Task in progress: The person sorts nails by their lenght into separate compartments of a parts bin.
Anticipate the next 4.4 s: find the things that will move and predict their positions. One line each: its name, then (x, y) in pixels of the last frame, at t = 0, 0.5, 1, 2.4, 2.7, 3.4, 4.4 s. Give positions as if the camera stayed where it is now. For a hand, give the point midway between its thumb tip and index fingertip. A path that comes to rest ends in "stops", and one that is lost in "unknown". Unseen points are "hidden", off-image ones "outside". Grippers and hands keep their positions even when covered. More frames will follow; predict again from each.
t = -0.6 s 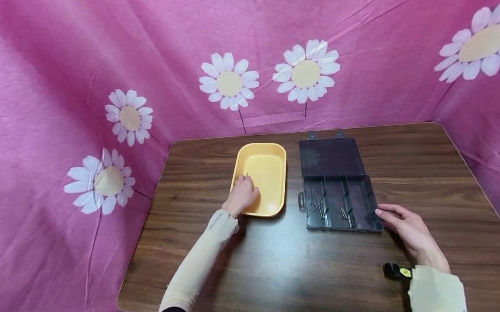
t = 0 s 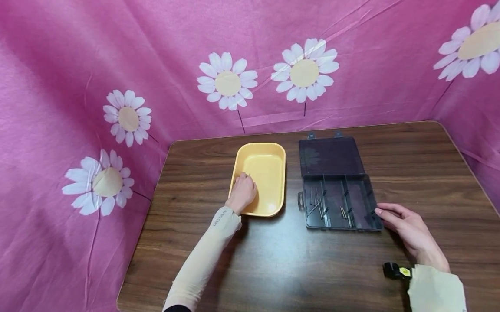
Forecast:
short brass-colored nail: hidden hidden (258, 184) (259, 187) (261, 187) (264, 185) (269, 183)
left hand: (256, 186) (256, 188) (260, 187) (260, 193) (263, 193) (269, 192) (275, 190)

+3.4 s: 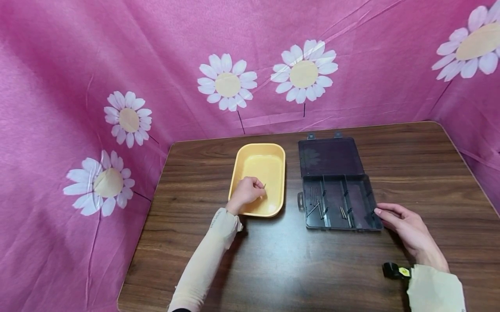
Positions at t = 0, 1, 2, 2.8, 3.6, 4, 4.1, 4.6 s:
short brass-colored nail: (264, 185) (269, 183) (278, 183) (297, 182) (320, 187) (325, 191) (327, 192) hidden
left hand: (269, 192) (275, 190) (284, 188) (305, 189) (328, 193) (335, 198) (337, 198) unknown

